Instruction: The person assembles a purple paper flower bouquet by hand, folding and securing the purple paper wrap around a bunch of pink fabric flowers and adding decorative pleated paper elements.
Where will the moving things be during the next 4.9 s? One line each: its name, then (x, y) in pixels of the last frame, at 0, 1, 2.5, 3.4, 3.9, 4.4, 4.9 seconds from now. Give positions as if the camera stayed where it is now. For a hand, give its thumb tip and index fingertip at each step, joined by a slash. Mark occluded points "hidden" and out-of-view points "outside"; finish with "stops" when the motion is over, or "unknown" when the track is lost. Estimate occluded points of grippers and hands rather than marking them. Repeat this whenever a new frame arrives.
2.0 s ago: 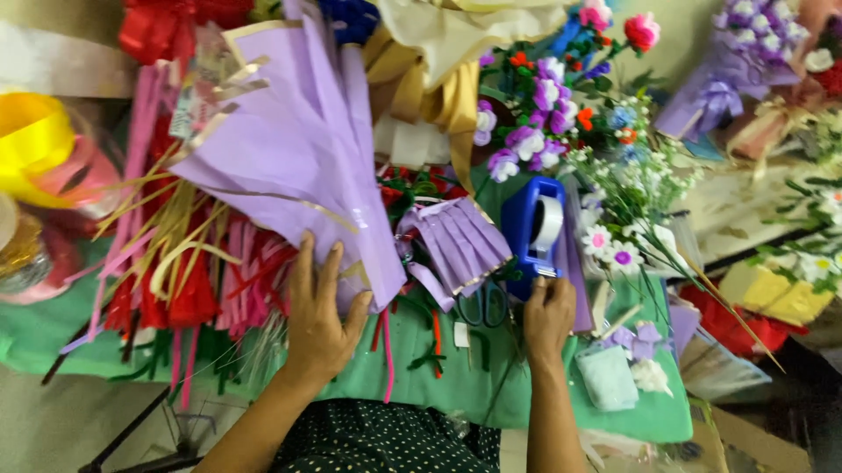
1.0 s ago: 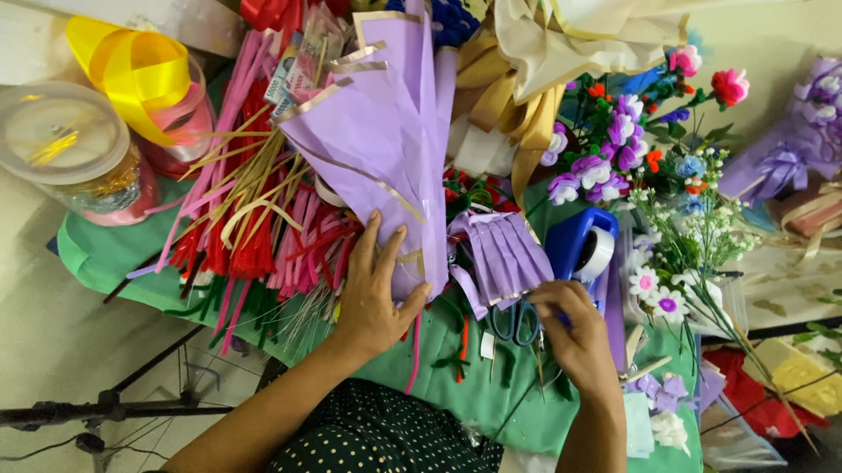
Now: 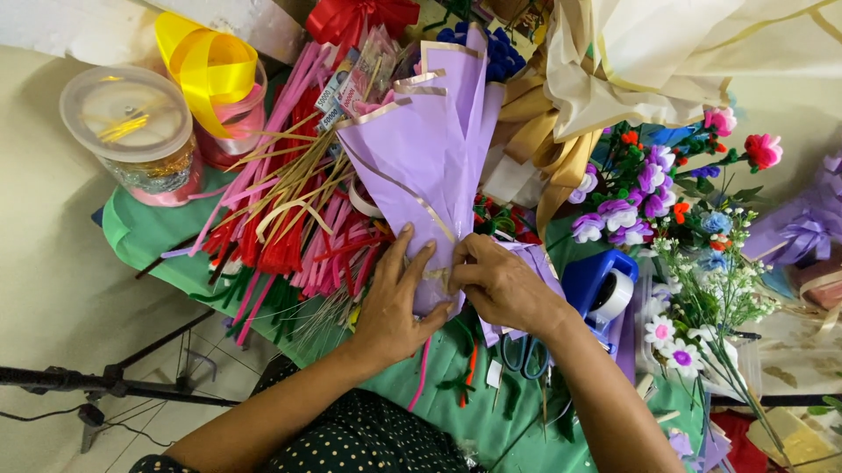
purple paper-wrapped bouquet of pink flowers: (428, 171) (435, 176) stops
strip of clear tape: (447, 276) (448, 280) (461, 281) (469, 280) (474, 290) (475, 283) (471, 292)
left hand: (447, 303)/(433, 243) (461, 297)/(438, 244) (471, 305)/(456, 275) (464, 289)/(461, 293) (462, 288)/(458, 291) (472, 307)/(458, 271) (466, 309)/(456, 268)
right hand: (464, 284)/(444, 290) (473, 285)/(453, 295) (478, 283)/(467, 295) (480, 256)/(482, 289) (479, 293)/(483, 292) (492, 285)/(497, 297) (482, 296)/(486, 303)

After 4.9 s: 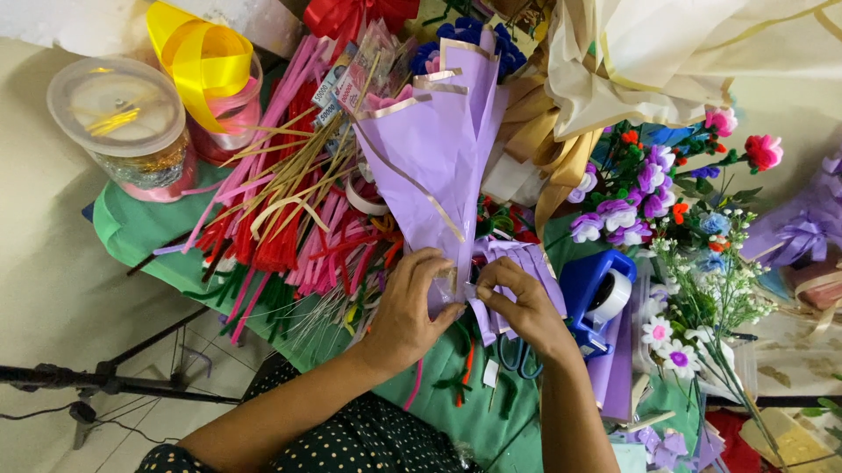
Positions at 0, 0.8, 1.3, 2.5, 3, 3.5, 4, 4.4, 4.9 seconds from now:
purple paper-wrapped bouquet of pink flowers: (435, 169) (436, 171) (435, 171) (444, 178) (458, 161) (465, 143) (443, 178) (436, 184) (444, 187)
left hand: (461, 303)/(451, 261) (458, 304)/(451, 290) (459, 302)/(452, 287) (421, 305)/(395, 227) (424, 310)/(425, 232) (431, 284)/(408, 195) (408, 260)/(423, 214) (419, 244)/(404, 213) (443, 257)/(397, 223)
right hand: (477, 290)/(481, 298) (463, 286)/(470, 290) (460, 284)/(482, 277) (554, 307)/(533, 265) (514, 326)/(543, 252) (460, 306)/(563, 263) (491, 313)/(498, 264) (477, 308)/(478, 261) (489, 297)/(481, 258)

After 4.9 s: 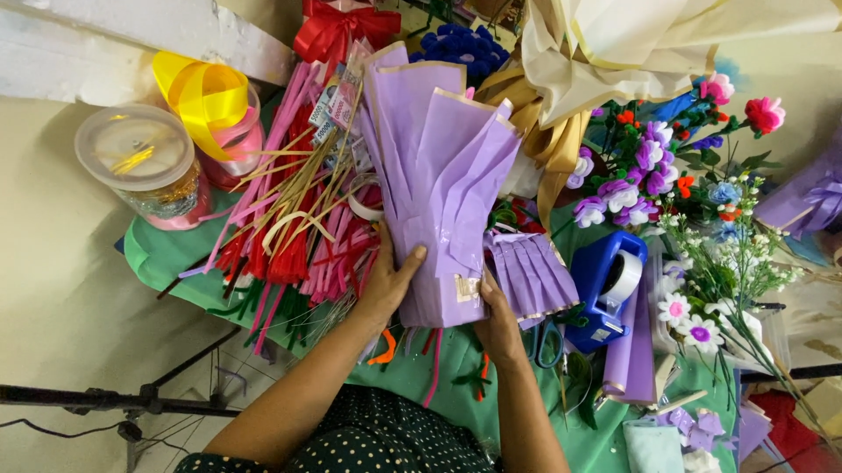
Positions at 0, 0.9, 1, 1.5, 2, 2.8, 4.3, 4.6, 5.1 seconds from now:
strip of clear tape: hidden hidden hidden hidden hidden (607, 317) (607, 324) (628, 346) (539, 298)
left hand: (426, 251)/(384, 225) (439, 265)/(389, 214) (439, 263)/(391, 212) (575, 388)/(586, 361) (590, 351)/(599, 330) (591, 351)/(596, 333) (583, 317)/(610, 301) (600, 351)/(622, 326) (435, 264)/(442, 249)
right hand: (481, 288)/(472, 251) (626, 297)/(628, 291) (637, 302)/(637, 307) (617, 294)/(615, 304) (621, 290)/(613, 299) (606, 318)/(599, 331) (598, 341)/(600, 348) (632, 351)/(625, 366) (545, 301)/(536, 298)

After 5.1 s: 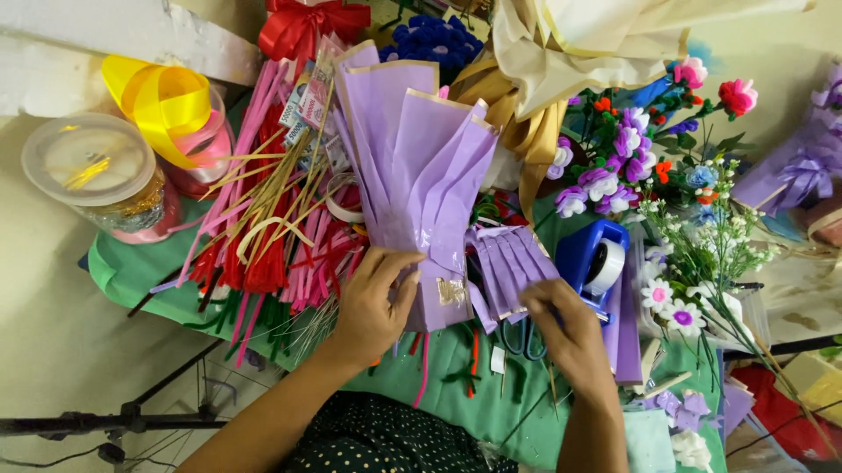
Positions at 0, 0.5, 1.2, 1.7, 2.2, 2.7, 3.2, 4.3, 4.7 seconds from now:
strip of clear tape: (524, 300) (446, 257) (446, 253) (434, 260) (423, 261) (424, 262) (423, 265) (418, 266) (414, 266)
left hand: (415, 272)/(421, 257) (438, 279)/(419, 241) (441, 259)/(430, 262) (416, 268)/(414, 270) (412, 266)/(411, 267) (409, 269)/(406, 272) (408, 269)/(406, 269) (407, 272)/(405, 272) (403, 273)/(396, 273)
right hand: (530, 302)/(521, 300) (459, 258)/(455, 263) (452, 245)/(457, 256) (447, 257)/(438, 237) (436, 262)/(435, 260) (439, 261)/(439, 263) (438, 262)/(440, 267) (432, 265)/(441, 265) (418, 264)/(456, 232)

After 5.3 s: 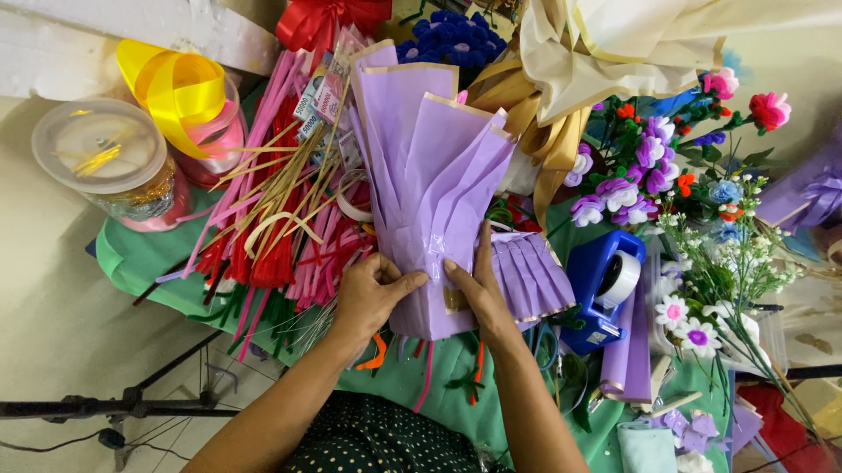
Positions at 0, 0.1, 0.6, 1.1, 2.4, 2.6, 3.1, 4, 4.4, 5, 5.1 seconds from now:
purple paper-wrapped bouquet of pink flowers: (425, 192) (426, 192) (429, 191) (429, 194) (430, 186) (442, 177) (466, 170) (438, 167) (449, 166) stops
left hand: (426, 273)/(401, 280) (425, 273)/(401, 279) (406, 270)/(384, 250) (425, 281)/(397, 236) (380, 281)/(386, 217) (401, 277)/(404, 213) (410, 289)/(406, 207) (428, 284)/(401, 232) (423, 294)/(405, 242) (419, 291)/(399, 242) (416, 290)/(397, 240)
right hand: (441, 256)/(490, 214) (444, 257)/(493, 214) (459, 249)/(475, 232) (440, 264)/(455, 238) (470, 296)/(526, 245) (484, 297)/(479, 268) (472, 299)/(480, 264) (543, 282)/(533, 257) (521, 260)/(517, 204) (516, 259)/(514, 246) (515, 261)/(514, 258)

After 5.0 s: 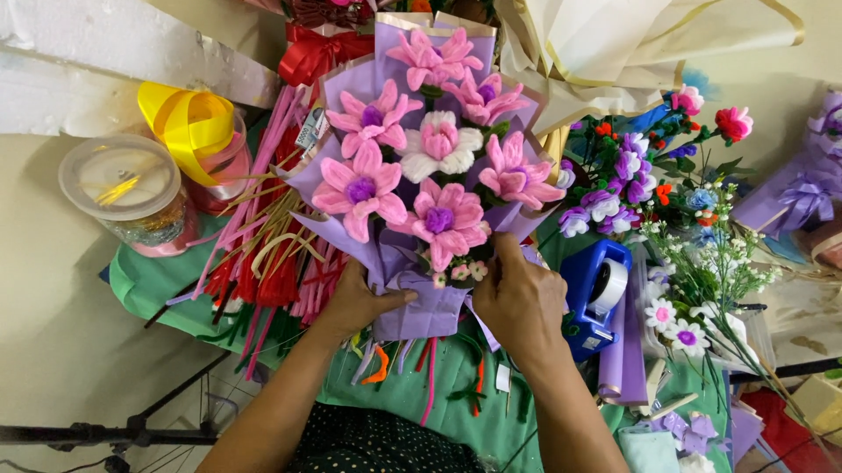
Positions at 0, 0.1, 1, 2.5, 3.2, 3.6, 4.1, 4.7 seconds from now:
left hand: (407, 304)/(388, 257) (405, 303)/(385, 256) (408, 288)/(385, 235) (413, 289)/(377, 225) (414, 284)/(377, 222) (411, 288)/(378, 224) (422, 293)/(390, 231) (419, 292)/(386, 231)
right hand: (494, 267)/(492, 255) (494, 268)/(492, 265) (468, 305)/(462, 297) (448, 292)/(454, 267) (429, 304)/(446, 288) (410, 307)/(437, 260) (423, 279)/(433, 242) (418, 314)/(415, 295)

